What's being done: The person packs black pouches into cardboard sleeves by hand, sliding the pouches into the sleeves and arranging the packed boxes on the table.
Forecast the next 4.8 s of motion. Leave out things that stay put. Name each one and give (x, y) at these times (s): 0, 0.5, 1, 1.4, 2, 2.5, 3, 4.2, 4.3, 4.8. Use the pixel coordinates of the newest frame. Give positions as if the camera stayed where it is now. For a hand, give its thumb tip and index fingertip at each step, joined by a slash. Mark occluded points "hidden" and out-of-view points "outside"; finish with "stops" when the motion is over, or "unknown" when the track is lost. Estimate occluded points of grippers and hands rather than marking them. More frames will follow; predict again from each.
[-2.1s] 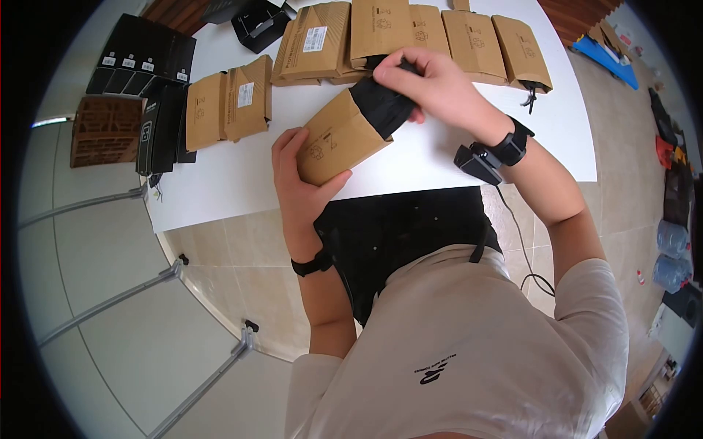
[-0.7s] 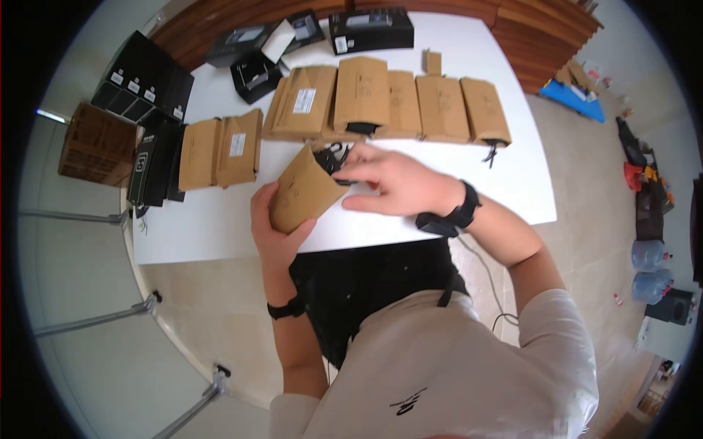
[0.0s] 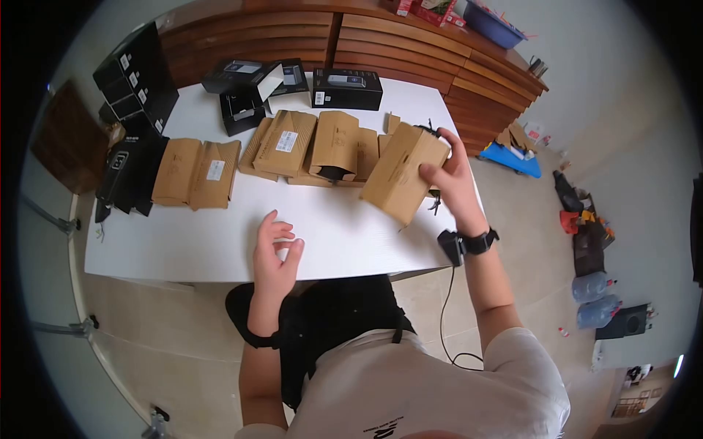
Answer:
brown cardboard sleeve: (403, 172) (385, 151) stops
brown cardboard sleeve: (432, 170) (432, 170) (432, 170) (433, 163) (441, 166) (472, 195) (311, 240) (295, 233) (290, 232) (279, 233)
black fabric pouch: hidden hidden hidden (435, 195) (440, 196) (432, 155) (256, 233) (340, 211) stops
left hand: (299, 243)/(278, 212) (291, 240)/(283, 227) (292, 240)/(285, 228) (290, 238)/(283, 227) (293, 244)/(284, 229) (291, 245)/(284, 226) (271, 239)/(267, 215) (272, 242)/(249, 210) (268, 239)/(247, 208) (261, 237)/(237, 210)
right hand: (422, 165)/(436, 131) (389, 137)/(402, 123) (400, 142)/(401, 142) (428, 174)/(447, 157) (431, 177)/(454, 163) (469, 208)/(468, 165) (311, 245)/(289, 212) (340, 225)/(335, 216) (345, 214)/(342, 208) (338, 205)/(329, 189)

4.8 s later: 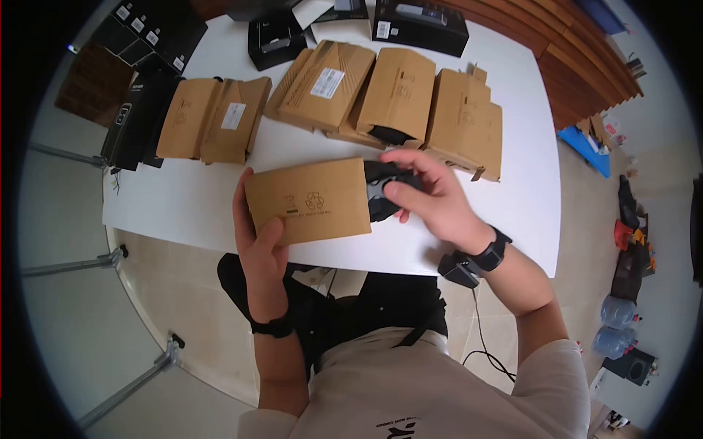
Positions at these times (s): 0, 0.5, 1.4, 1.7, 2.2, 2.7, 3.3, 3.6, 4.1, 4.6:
brown cardboard sleeve: (309, 201) (286, 189) (305, 207) (297, 210) (290, 203) (282, 201) (289, 201) (298, 202) (325, 214) (330, 200)
black fabric pouch: (391, 189) (408, 165) (413, 190) (406, 192) (383, 191) (369, 190) (373, 189) (371, 205) (376, 213) (385, 198)
left hand: (274, 221)/(251, 174) (253, 213)/(238, 172) (276, 222)/(249, 170) (265, 231)/(251, 169) (262, 247)/(256, 174) (244, 233)/(249, 169) (254, 236)/(253, 167) (259, 235)/(259, 166) (290, 252)/(267, 167) (287, 218)/(289, 163)
right hand: (389, 190)/(381, 161) (446, 159)/(440, 129) (444, 178)/(432, 151) (442, 185)/(431, 158) (428, 166)/(407, 152) (427, 162)/(397, 157) (426, 163)/(400, 159) (390, 202)/(373, 182) (381, 230)/(372, 205) (388, 215)/(380, 185)

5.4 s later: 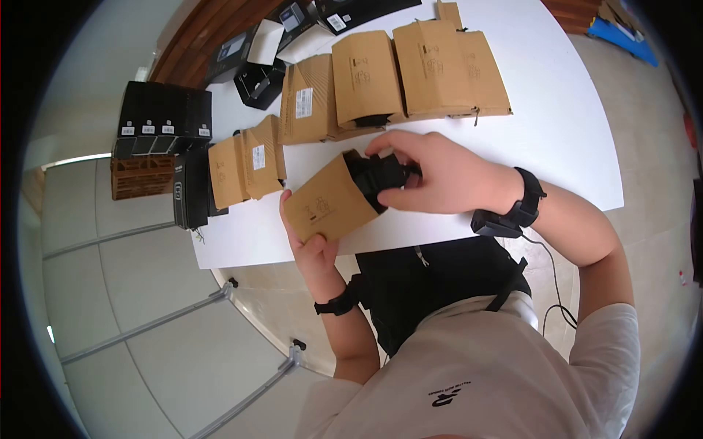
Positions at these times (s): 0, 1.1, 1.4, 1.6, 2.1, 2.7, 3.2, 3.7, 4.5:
brown cardboard sleeve: (431, 66) (431, 66) (431, 66) (431, 66) (436, 65) (425, 63) (425, 62) (429, 63) (451, 77)
brown cardboard sleeve: (332, 201) (345, 199) (352, 187) (356, 181) stops
black fabric pouch: (380, 177) (402, 184) (403, 188) (408, 182) stops
left hand: (321, 236)/(287, 190) (328, 214)/(296, 185) (326, 200)/(307, 186) (329, 194)/(313, 184) (333, 199)/(314, 187) (337, 199)/(312, 184) (337, 199)/(315, 184) (337, 199)/(315, 184) (320, 205)/(290, 198)
right hand: (392, 199)/(372, 156) (383, 192)/(385, 165) (392, 159)/(405, 153) (429, 69)/(446, 52) (422, 69)/(462, 48) (404, 102)/(435, 24) (427, 114)/(432, 47) (433, 46)/(439, 12) (460, 18)/(454, 23)

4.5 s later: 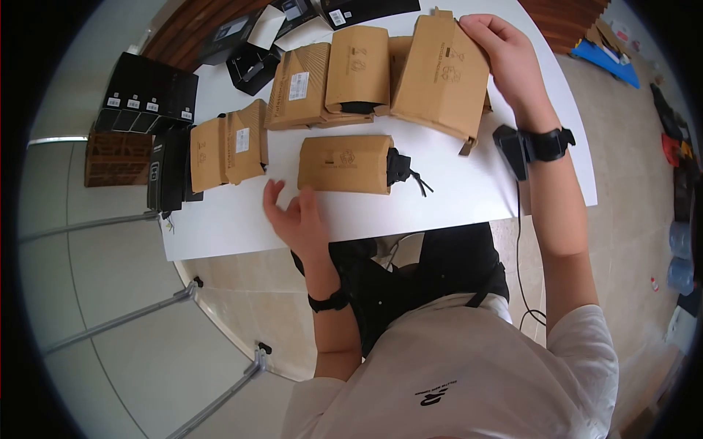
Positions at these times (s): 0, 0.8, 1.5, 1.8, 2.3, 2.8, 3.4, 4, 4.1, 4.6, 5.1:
brown cardboard sleeve: (442, 79) (311, 192) (328, 194) (327, 198) (333, 183) (330, 187) (331, 193) (336, 189) (330, 189) (327, 183) (311, 180)
black fabric pouch: hidden (346, 137) (373, 165) (381, 172) (377, 157) (371, 158) (379, 176) (385, 169) (381, 165) (380, 146) (393, 97)
left hand: (305, 189)/(273, 181) (280, 220)/(259, 186) (286, 213)/(293, 166) (288, 242)/(278, 167) (294, 217)/(290, 166) (283, 215)/(287, 165) (284, 217)/(293, 166) (293, 216)/(294, 165) (290, 215)/(289, 167) (288, 215)/(282, 167) (275, 216)/(269, 172)
right hand: (464, 23)/(456, 27) (382, 168)/(355, 150) (387, 189)/(359, 146) (387, 200)/(361, 156) (386, 180)/(368, 150) (384, 184)/(368, 137) (392, 181)/(376, 163) (393, 193)/(374, 158) (403, 188)/(375, 154) (383, 157)/(365, 124) (447, 70)/(406, 57)

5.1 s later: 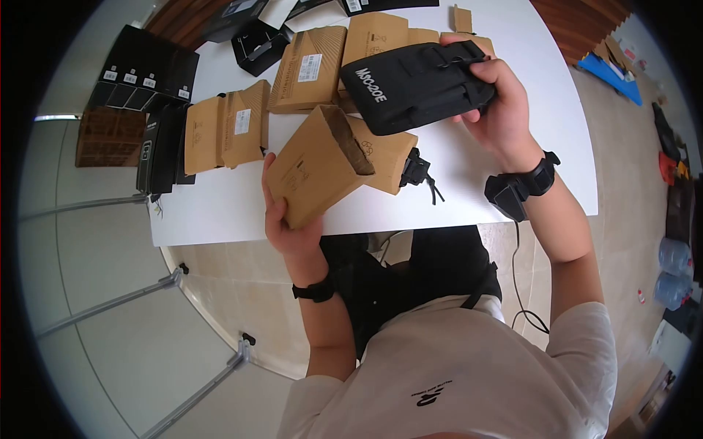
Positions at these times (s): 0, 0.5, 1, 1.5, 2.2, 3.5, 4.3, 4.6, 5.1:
brown cardboard sleeve: (315, 167) (324, 170) (325, 173) (338, 168) (337, 175) (463, 63) (444, 61) (448, 37) (448, 37)
black fabric pouch: (416, 87) (405, 115) (408, 121) (398, 131) (396, 153) hidden hidden hidden hidden
brown cardboard sleeve: (376, 35) (376, 35) (376, 35) (376, 35) (376, 35) (376, 35) (376, 35) (376, 35) (391, 43)
left hand: (275, 204)/(271, 156) (289, 202)/(271, 155) (294, 205)/(275, 152) (295, 199)/(288, 149) (297, 200)/(288, 148) (356, 182)/(310, 139) (331, 179)/(302, 153) (381, 76)/(341, 42) (414, 75)/(357, 41)
right hand: (476, 66)/(434, 47) (446, 95)/(415, 72) (458, 88)/(426, 73) (402, 130)/(381, 113) (398, 163)/(383, 148) (483, 26)/(490, 13) (472, 31)/(480, 43) (473, 27)/(481, 36) (491, 30)/(498, 36)

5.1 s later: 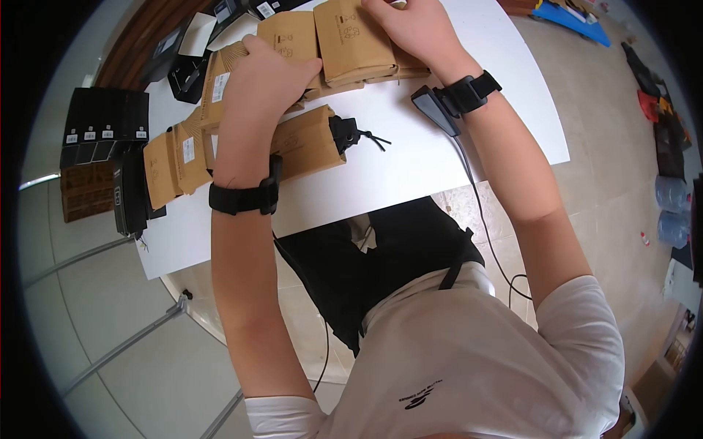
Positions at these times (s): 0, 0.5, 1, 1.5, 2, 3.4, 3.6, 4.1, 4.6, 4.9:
brown cardboard sleeve: (290, 41) (267, 44) (262, 136) (262, 92) (276, 103) (254, 102) (255, 104) (254, 98) (254, 93) (233, 93)
black ribbed pouch: (277, 96) (269, 96) hidden hidden hidden hidden hidden hidden hidden (315, 50)
left hand: (316, 64)/(258, 50) (286, 58)/(250, 50) (227, 185)/(236, 106) (172, 84)/(216, 57) (219, 110)/(233, 73) (200, 101)/(225, 75) (200, 102)/(225, 76) (206, 115)/(222, 72) (223, 147)/(201, 64) (211, 132)/(185, 70)
right hand: outside outside/(390, 3) (322, 65)/(304, 47) (321, 95)/(297, 65) (320, 128)/(301, 88) (321, 111)/(300, 47) (325, 112)/(298, 52) (318, 94)/(303, 54) (320, 97)/(306, 57) (313, 81)/(302, 36)

